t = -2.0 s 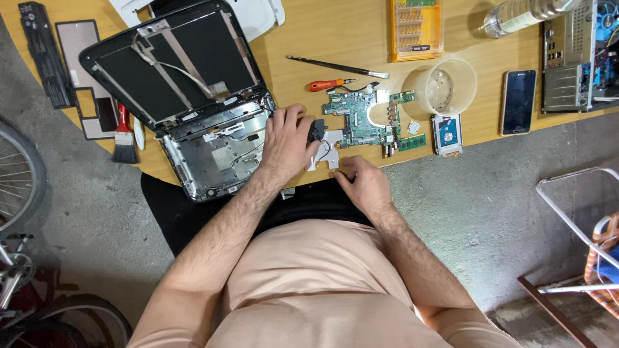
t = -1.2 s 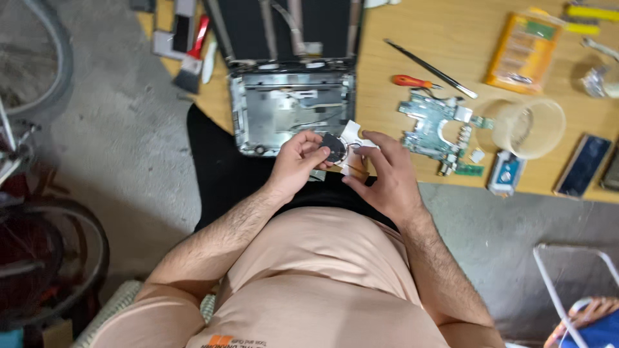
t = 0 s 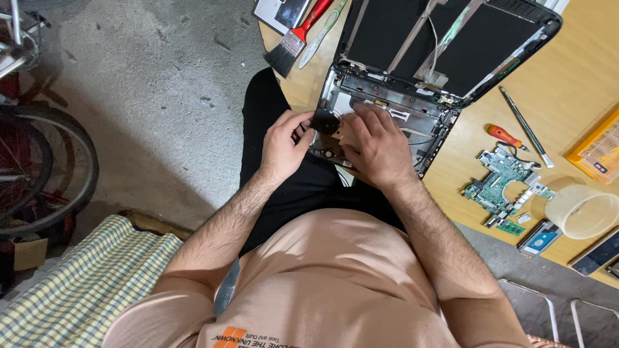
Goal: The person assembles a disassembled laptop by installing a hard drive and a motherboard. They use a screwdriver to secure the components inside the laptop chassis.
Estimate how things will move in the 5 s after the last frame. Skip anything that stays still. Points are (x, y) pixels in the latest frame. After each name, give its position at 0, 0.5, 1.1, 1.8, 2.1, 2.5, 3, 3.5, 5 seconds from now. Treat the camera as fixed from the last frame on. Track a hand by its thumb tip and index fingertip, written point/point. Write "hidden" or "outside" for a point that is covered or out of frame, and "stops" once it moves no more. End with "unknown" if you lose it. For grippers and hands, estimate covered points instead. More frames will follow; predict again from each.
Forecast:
cooling fan with metal heatsink plate: (331, 126) (333, 125) (354, 133) (358, 139) (360, 137) (359, 117) (345, 122) stops
orange-handled screwdriver: (506, 136) (506, 136) (506, 136) (506, 136) (506, 136) (506, 136) (507, 154) (544, 225) (538, 183)
round translucent plastic screw container: (583, 212) (583, 212) (583, 212) (583, 212) (583, 212) (583, 212) (583, 212) (590, 209) (522, 125)
left hand: (311, 130)/(313, 112) (316, 125)/(313, 112) (350, 135)/(359, 117) (357, 136)/(373, 122) (359, 142)/(376, 123) (366, 144)/(386, 130) (427, 198)/(445, 192) (436, 217)/(446, 212) (479, 164)/(486, 140)
right hand: (348, 147)/(346, 119) (346, 150)/(348, 108) (374, 157)/(378, 144) (370, 169)/(370, 153) (374, 177)/(377, 159) (468, 162)/(476, 151) (515, 159)/(536, 158) (552, 222)/(566, 221) (564, 184)/(559, 172)

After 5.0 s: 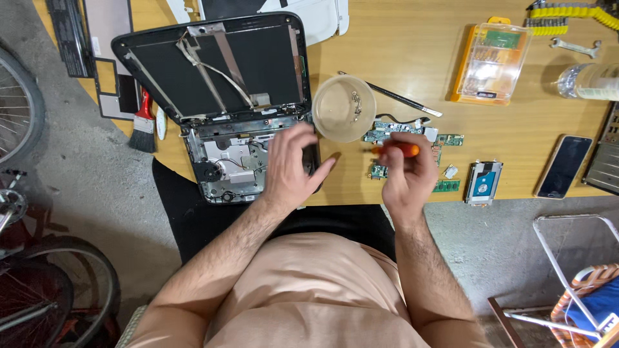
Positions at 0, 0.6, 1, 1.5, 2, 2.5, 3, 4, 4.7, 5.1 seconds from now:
orange-handled screwdriver: (397, 150) (384, 125) (382, 122) (378, 117) (375, 116) (382, 116) (378, 112) (386, 122) (373, 118) (377, 119)
left hand: (332, 157)/(317, 137) (345, 142)/(318, 90) stops
right hand: (394, 149)/(391, 137) (384, 123)/(390, 113) (381, 122)/(389, 113) (376, 114)/(383, 106) (371, 113)/(378, 105) (381, 115)/(388, 107) (373, 112)/(379, 105) (388, 121)/(391, 116) (368, 116)/(375, 111) (376, 113)/(382, 109)

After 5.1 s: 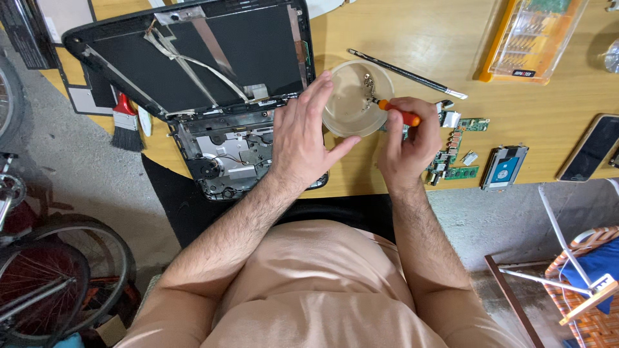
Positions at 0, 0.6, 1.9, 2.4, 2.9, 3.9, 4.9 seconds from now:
orange-handled screwdriver: (395, 111) (407, 106) (254, 165) (256, 151) (257, 147) (259, 152) (243, 161)
left hand: (359, 137)/(331, 80) (360, 139)/(338, 88) (238, 171)/(223, 161) (239, 170)/(224, 161) (238, 171)/(225, 161) (235, 170)/(227, 157) (232, 172)/(227, 161)
right hand: (395, 109)/(402, 103) (426, 103)/(423, 96) (243, 162)/(260, 153) (249, 150)/(262, 143) (250, 146)/(264, 138) (252, 151)/(265, 144) (237, 163)/(240, 161)

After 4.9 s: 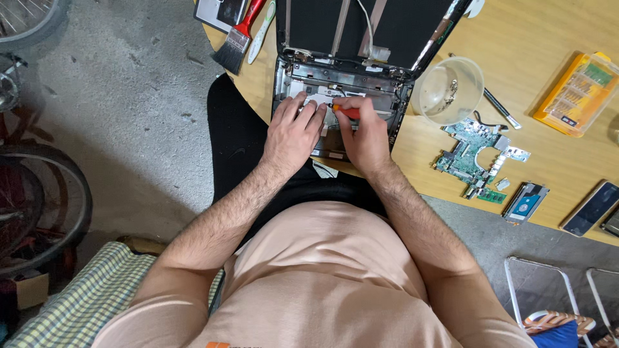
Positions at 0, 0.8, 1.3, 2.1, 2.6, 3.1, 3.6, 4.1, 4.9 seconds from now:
orange-handled screwdriver: (345, 110) (328, 104) (324, 104) (327, 103) (327, 101) (328, 104) (329, 103) (333, 105) (447, 166)
right hand: (337, 111)/(345, 108) (329, 100)/(344, 108) (338, 111)/(334, 96) (328, 111)/(340, 93) (327, 100)/(351, 104) (327, 111)/(343, 104) (328, 108)/(345, 97) (332, 105)/(353, 101) (448, 161)/(446, 160)

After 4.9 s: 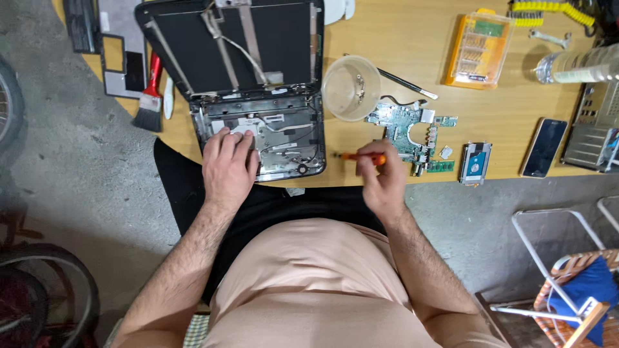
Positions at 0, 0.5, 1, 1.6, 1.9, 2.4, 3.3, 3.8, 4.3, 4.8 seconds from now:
cooling fan with metal heatsink plate: (244, 130) (243, 129) (242, 128) (243, 130) (231, 156) (222, 157) (216, 157) (217, 156) stops
orange-handled screwdriver: (364, 158) (380, 101) (382, 98) (388, 100) (371, 115) (257, 132) (229, 126) stops
left hand: (256, 151)/(251, 133) (256, 149)/(252, 131) (256, 148)/(252, 129) (255, 150)/(249, 131) (233, 154)/(214, 132) (220, 160)/(191, 145) (218, 163)/(200, 150) (217, 162)/(199, 150) (214, 156)/(195, 144) (210, 145)/(206, 143)
right hand: (363, 153)/(361, 152) (377, 96)/(380, 94) (382, 94)/(384, 92) (400, 96)/(394, 95) (392, 110)/(380, 108) (248, 132)/(258, 122) (224, 130)/(228, 117) (221, 132)/(225, 119) (220, 130)/(225, 116) (222, 129)/(228, 115)

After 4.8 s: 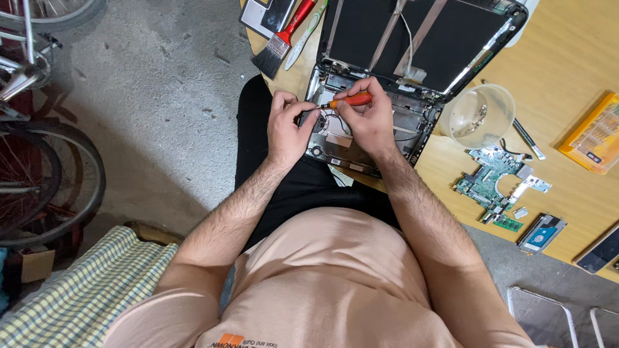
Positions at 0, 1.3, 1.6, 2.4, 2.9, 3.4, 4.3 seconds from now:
orange-handled screwdriver: (348, 101) (351, 101) (350, 100) (345, 101) (345, 101) (344, 101) (321, 106)
left hand: (317, 111)/(314, 108) (315, 113)/(311, 113) (316, 115)/(309, 107) (312, 115)/(300, 103) (312, 113)/(301, 94) (310, 107)/(303, 93) (311, 126)/(313, 109)
right hand: (338, 102)/(350, 90) (340, 102)/(352, 90) (340, 102)/(352, 89) (336, 101)/(348, 90) (336, 103)/(347, 92) (337, 103)/(348, 95) (322, 107)/(323, 103)

